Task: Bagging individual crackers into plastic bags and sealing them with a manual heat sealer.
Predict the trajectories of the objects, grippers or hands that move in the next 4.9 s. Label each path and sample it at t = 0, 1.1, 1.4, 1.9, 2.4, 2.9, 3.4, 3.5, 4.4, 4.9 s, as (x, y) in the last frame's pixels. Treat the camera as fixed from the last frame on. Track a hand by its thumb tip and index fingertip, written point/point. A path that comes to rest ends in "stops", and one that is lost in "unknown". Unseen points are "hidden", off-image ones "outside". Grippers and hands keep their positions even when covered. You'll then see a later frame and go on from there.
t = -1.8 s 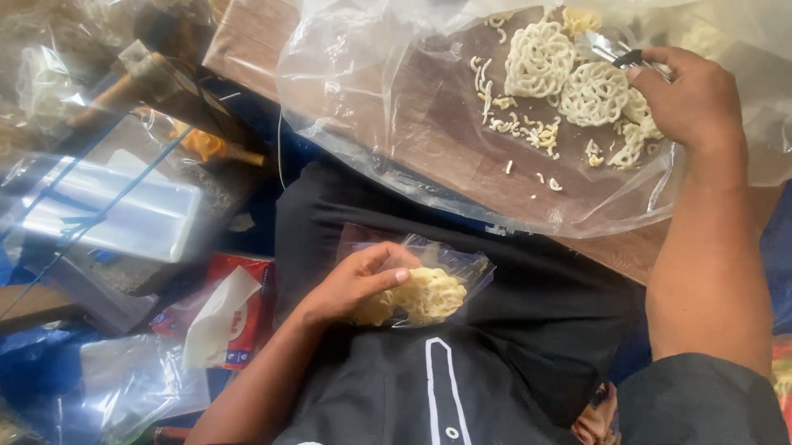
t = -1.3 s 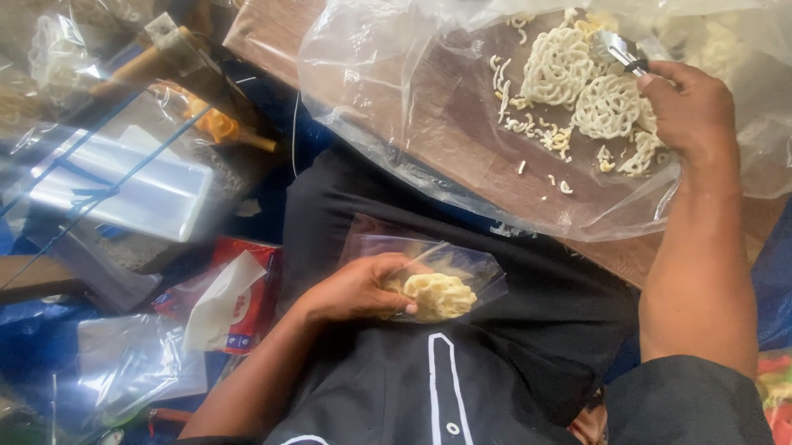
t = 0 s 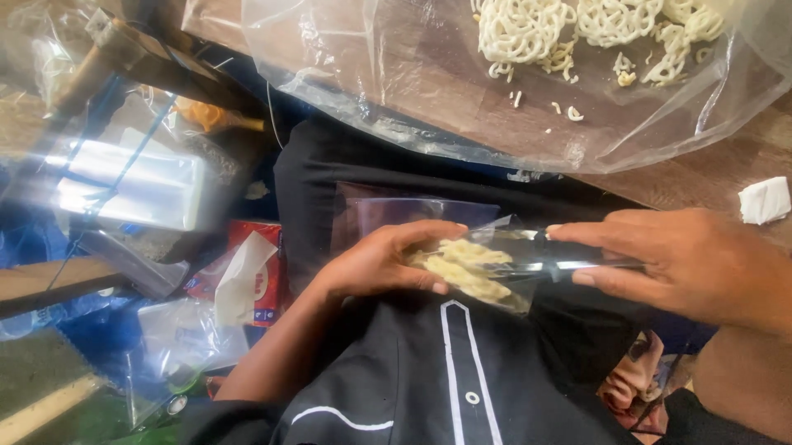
metal tongs: (557, 263) outside outside outside outside outside (546, 120) (536, 168) (566, 123) (566, 123)
small clear bag of yellow crackers: (470, 269) (395, 213) (389, 206) (391, 209) (377, 175) (381, 177) (392, 180) (405, 185) (418, 215) (361, 224)
broken yellow cracker piece: hidden hidden outside outside outside outside (435, 98) (432, 158) (427, 183) hidden
left hand: (438, 292)/(463, 229) (357, 240)/(378, 176) (351, 234)/(370, 172) (350, 243)/(371, 177) (356, 206)/(358, 142) (361, 213)/(360, 147) (379, 218)/(374, 147) (390, 225)/(385, 152) (388, 244)/(403, 178) (355, 210)/(357, 183)
right hand: (601, 279)/(563, 230) outside outside (501, 1)/outside (560, 9)/outside (511, 13)/outside (601, 154)/(575, 103) (592, 192)/(566, 146) (516, 197)/(513, 135) (363, 185)/(368, 179)

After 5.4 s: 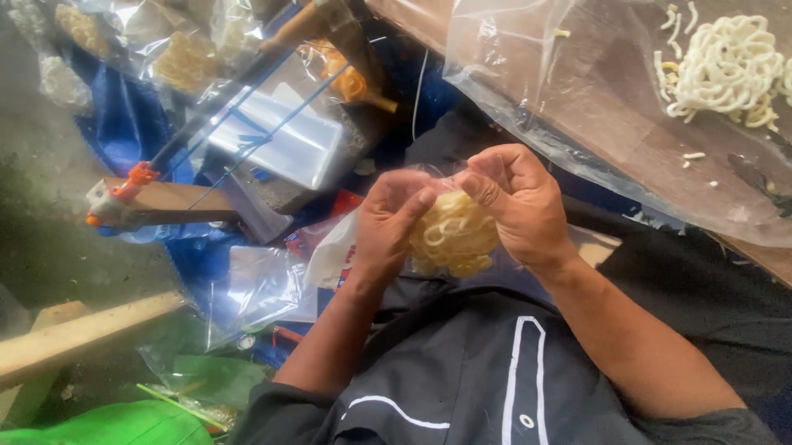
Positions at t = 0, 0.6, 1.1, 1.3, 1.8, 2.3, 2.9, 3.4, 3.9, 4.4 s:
small clear bag of yellow crackers: (453, 225) (357, 189) (334, 182) (333, 192) (299, 176) (293, 173) (280, 165) (280, 161) (293, 163) (409, 218)
left hand: (432, 195)/(428, 181) (285, 189)/(293, 176) (267, 197)/(273, 184) (246, 193)/(248, 185) (231, 205)/(224, 199) (246, 192)/(238, 186) (202, 186)/(189, 187) (198, 183)/(187, 183) (209, 191)/(200, 190) (380, 224)/(384, 209)
right hand: (464, 174)/(474, 158) (379, 142)/(389, 120) (353, 108)/(341, 121) (337, 111)/(340, 131) (327, 122)/(309, 119) (312, 129)/(306, 123) (287, 98)/(302, 85) (281, 94)/(296, 77) (295, 91)/(323, 85) (403, 217)/(399, 190)

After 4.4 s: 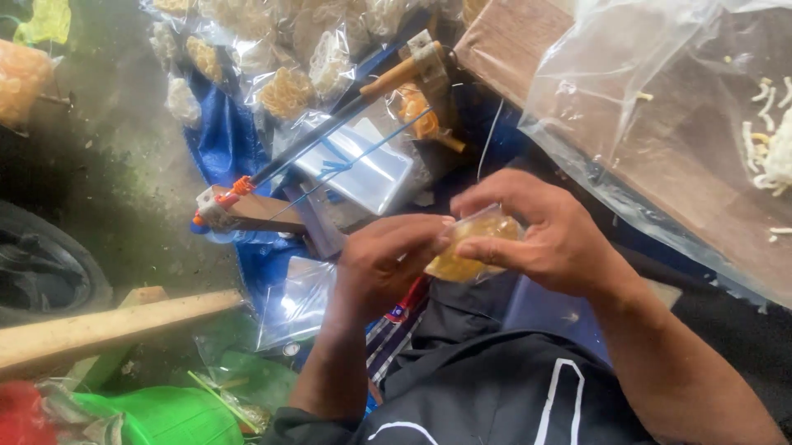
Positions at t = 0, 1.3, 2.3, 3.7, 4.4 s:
metal tongs: hidden outside outside (786, 389) (717, 397)
round white lattice cracker: hidden outside outside (737, 331) (683, 349)
small clear plastic bag: hidden (594, 309) (618, 326) (661, 317) (633, 340)
left hand: (444, 247)/(449, 233) (603, 289)/(601, 284) (626, 317)/(619, 311) (641, 302)/(645, 279) (626, 329)/(631, 307)
right hand: (468, 243)/(466, 217) outside outside outside (749, 440)/(728, 383)

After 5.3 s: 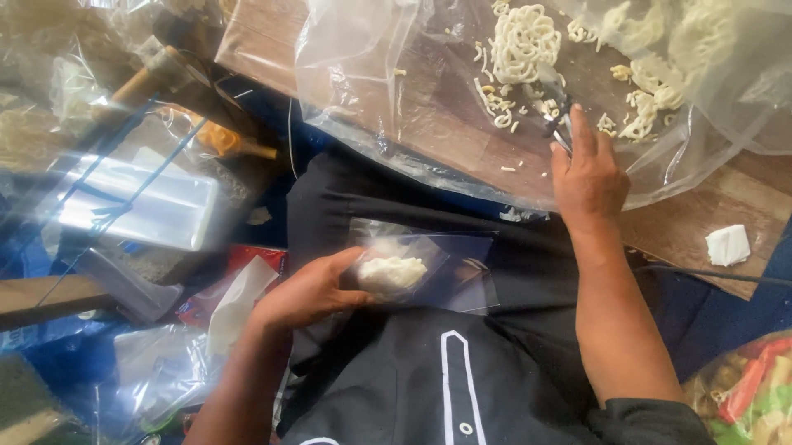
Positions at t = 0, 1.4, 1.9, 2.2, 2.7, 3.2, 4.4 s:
metal tongs: (559, 114) (591, 269) (648, 157) (632, 138) (632, 138) (632, 138) hidden
round white lattice cracker: (391, 272) hidden (453, 266) (506, 255) hidden hidden hidden
round white lattice cracker: (525, 44) (508, 248) (459, 222) (505, 217) (466, 234) (297, 231) (83, 281)
small clear plastic bag: (398, 268) (475, 254) (442, 238) (481, 221) (446, 220) (313, 217) (107, 267)
left hand: (374, 304)/(384, 262) (448, 262)/(464, 216) (422, 225)/(425, 171) (455, 194)/(453, 153) (403, 168)/(405, 153) (218, 203)/(242, 188) (35, 304)/(24, 293)
right hand: (552, 144)/(575, 105) (642, 287)/(609, 265) (641, 199)/(664, 151) (516, 201)/(514, 175) (486, 156)/(474, 154) (353, 131)/(353, 138) (92, 202)/(90, 192)

